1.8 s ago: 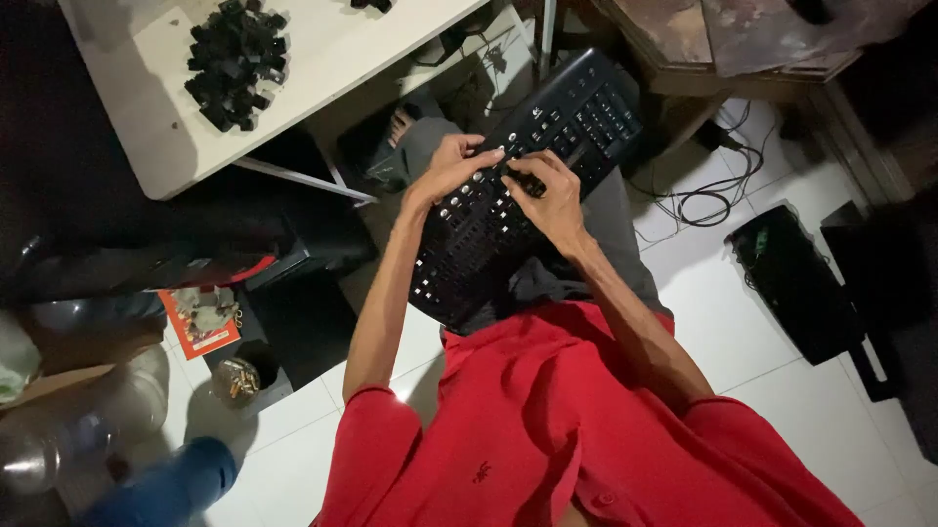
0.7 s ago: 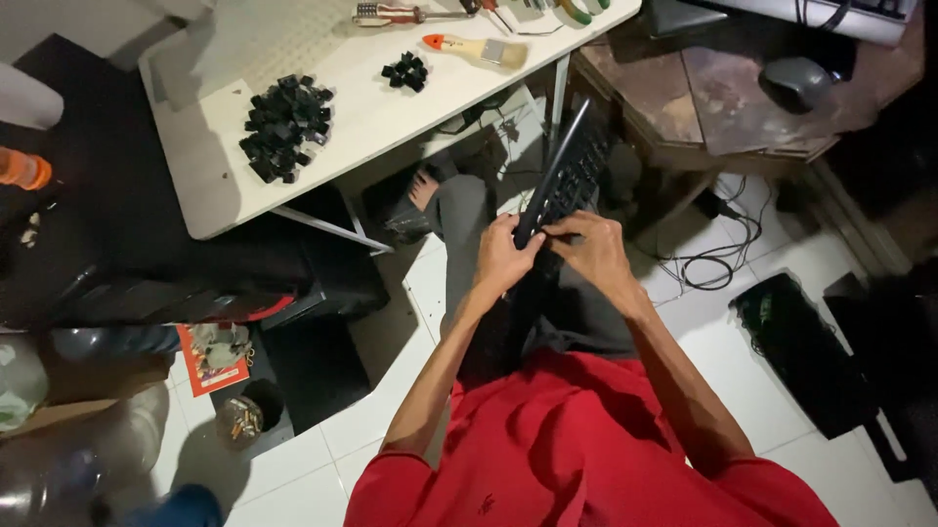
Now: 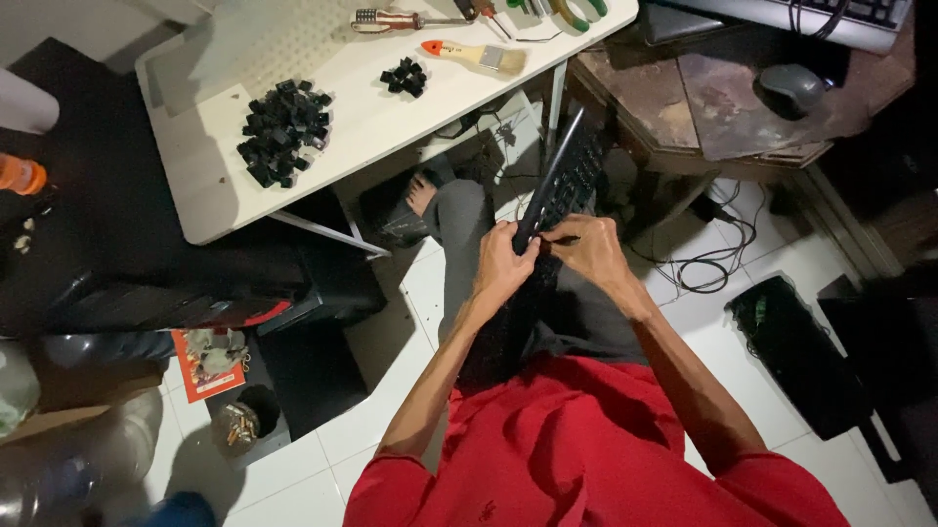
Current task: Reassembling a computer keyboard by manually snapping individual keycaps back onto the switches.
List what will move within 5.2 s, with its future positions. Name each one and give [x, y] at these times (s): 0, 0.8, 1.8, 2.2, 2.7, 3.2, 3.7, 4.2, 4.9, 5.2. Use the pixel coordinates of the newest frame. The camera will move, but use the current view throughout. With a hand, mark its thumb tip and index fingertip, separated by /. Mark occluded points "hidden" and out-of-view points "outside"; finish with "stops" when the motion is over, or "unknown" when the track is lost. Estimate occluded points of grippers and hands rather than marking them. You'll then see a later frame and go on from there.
black keycap: hidden hidden hidden hidden hidden hidden hidden [407, 100] [460, 135] [531, 189]
left hand: [535, 238]/[527, 247] [533, 241]/[526, 250] [534, 242]/[530, 250] [537, 244]/[533, 251] [533, 241]/[527, 249] [520, 235]/[514, 229] [505, 185]/[501, 170] [418, 108]/[411, 92] [473, 137]/[467, 122] [527, 189]/[530, 177]
right hand: [547, 246]/[545, 236] [546, 248]/[544, 237] [548, 253]/[544, 242] [551, 252]/[548, 248] [555, 247]/[541, 239] [544, 239]/[545, 230] [552, 248]/[551, 239] [553, 251]/[550, 241] [556, 236]/[551, 226] [533, 208]/[535, 187]

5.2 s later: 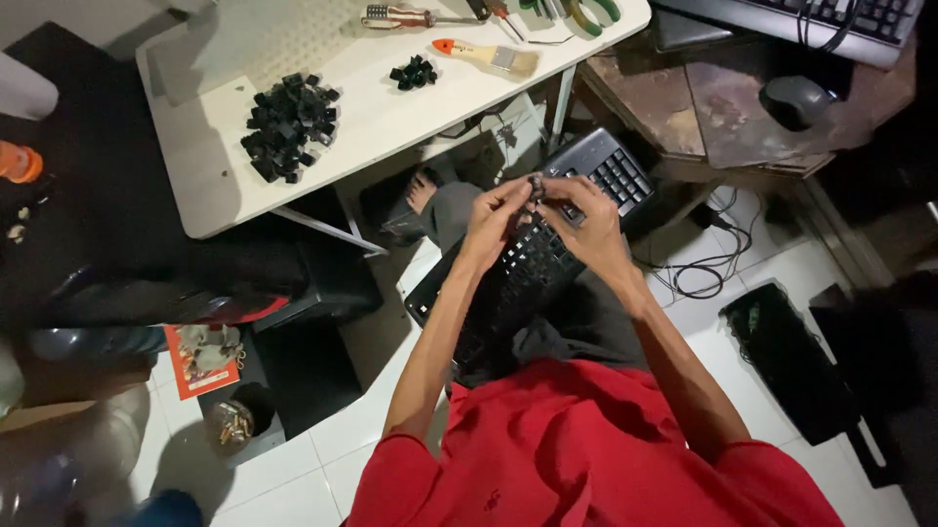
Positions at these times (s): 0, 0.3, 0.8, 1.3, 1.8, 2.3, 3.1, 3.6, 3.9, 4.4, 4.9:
black keycap: [535, 187] [524, 183] [522, 184] [537, 230] [568, 197] [561, 187] [568, 201] [578, 200] stops
left hand: [530, 187]/[532, 175] [517, 185]/[522, 170] [514, 194]/[513, 177] [515, 223]/[516, 212] [543, 184]/[536, 184] [544, 184]/[536, 188] [558, 206]/[554, 199] [569, 205]/[562, 200] [572, 204]/[561, 198] [569, 205]/[562, 202] [570, 205]/[565, 205]
right hand: [537, 206]/[539, 185] [528, 197]/[532, 172] [527, 197]/[530, 170] [547, 232]/[548, 215] [567, 200]/[566, 185] [566, 195]/[565, 182] [568, 207]/[570, 196] [576, 205]/[584, 195] stops

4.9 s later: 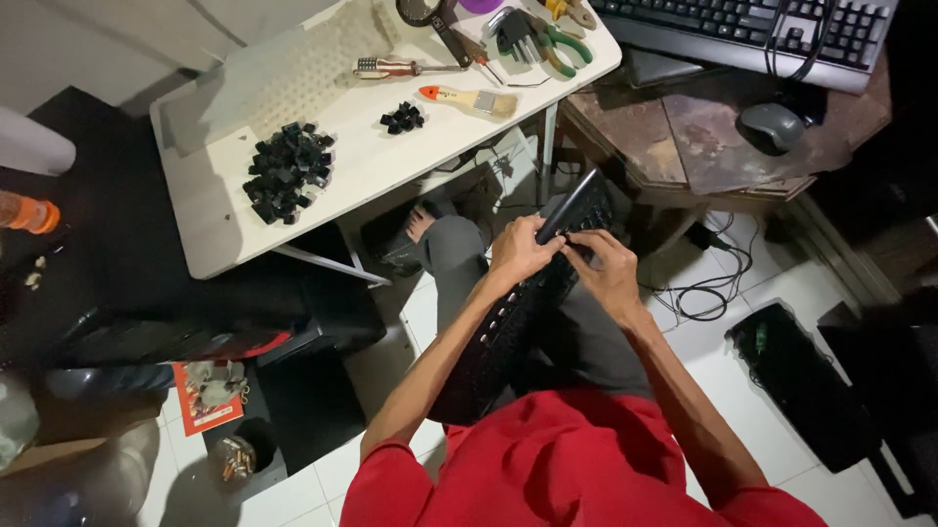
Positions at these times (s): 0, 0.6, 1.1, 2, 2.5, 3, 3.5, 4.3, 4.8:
left hand: [559, 241]/[555, 241] [560, 243]/[553, 242] [561, 243]/[551, 244] [561, 244]/[553, 247] [558, 245]/[548, 243] [550, 248]/[541, 249] [548, 247]/[536, 244] [543, 258]/[534, 237] [541, 260]/[534, 241]
right hand: [563, 245]/[570, 236] [568, 245]/[573, 238] [566, 251]/[571, 242] [567, 250]/[568, 242] [569, 247]/[568, 240] [561, 250]/[562, 244] [563, 249]/[563, 243] [557, 250]/[562, 243] [548, 260]/[551, 245]

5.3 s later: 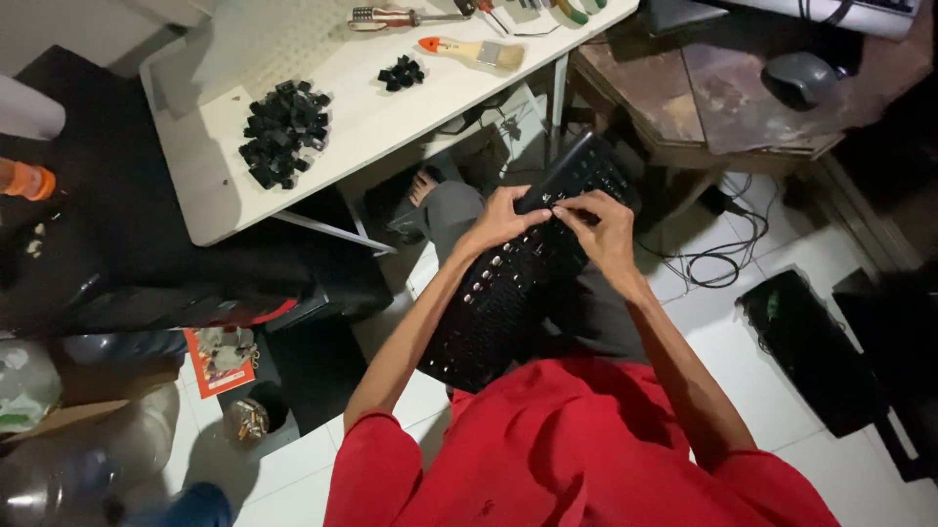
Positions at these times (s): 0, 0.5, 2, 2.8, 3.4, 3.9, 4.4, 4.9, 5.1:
black computer keyboard: [523, 261] [526, 251] [537, 252] [537, 252] [537, 252] [535, 258] [560, 217] [572, 185] [573, 183]
black keycap: hidden hidden [514, 157] [512, 172] [545, 169] [592, 189] [630, 178] [567, 200] [533, 213]
left hand: [548, 216]/[541, 209] [468, 107]/[468, 101] [489, 154]/[498, 153] [503, 174]/[500, 183] [443, 254]/[433, 259] [441, 302]/[443, 298] [461, 250]/[451, 249] [463, 220]/[463, 216] [458, 222]/[461, 220]
right hand: [555, 214]/[560, 206] [571, 218]/[568, 209] [519, 160]/[520, 134] [523, 176]/[507, 158] [541, 174]/[548, 151] [585, 196]/[595, 181] [626, 186]/[637, 172] [563, 210]/[568, 193] [530, 224]/[536, 206]

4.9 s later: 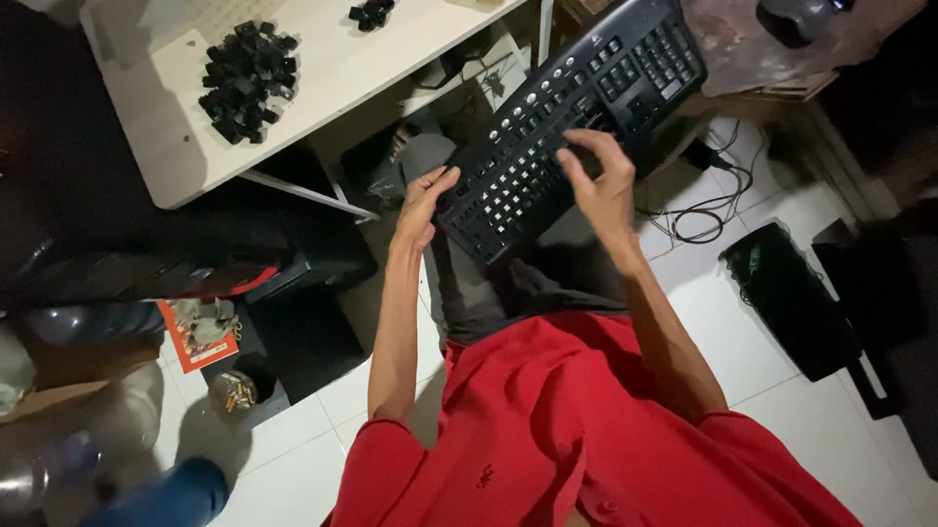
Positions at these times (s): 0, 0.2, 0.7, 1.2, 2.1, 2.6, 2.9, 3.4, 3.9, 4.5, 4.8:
black keycap: [564, 143] [528, 158] [487, 167] stops
left hand: [451, 172]/[450, 169] [447, 173]/[449, 172] [449, 174]/[451, 173] [457, 173]/[461, 173] [470, 175]/[462, 177] [483, 181]/[467, 183] [480, 174]/[467, 181] stops
right hand: [560, 154]/[565, 136] [525, 170]/[532, 151] [489, 177]/[488, 158] [487, 179]/[489, 162] [484, 177]/[489, 165] [484, 183]/[492, 171] [486, 183]/[490, 169] [483, 172]/[487, 155] [482, 180]/[488, 166] stops

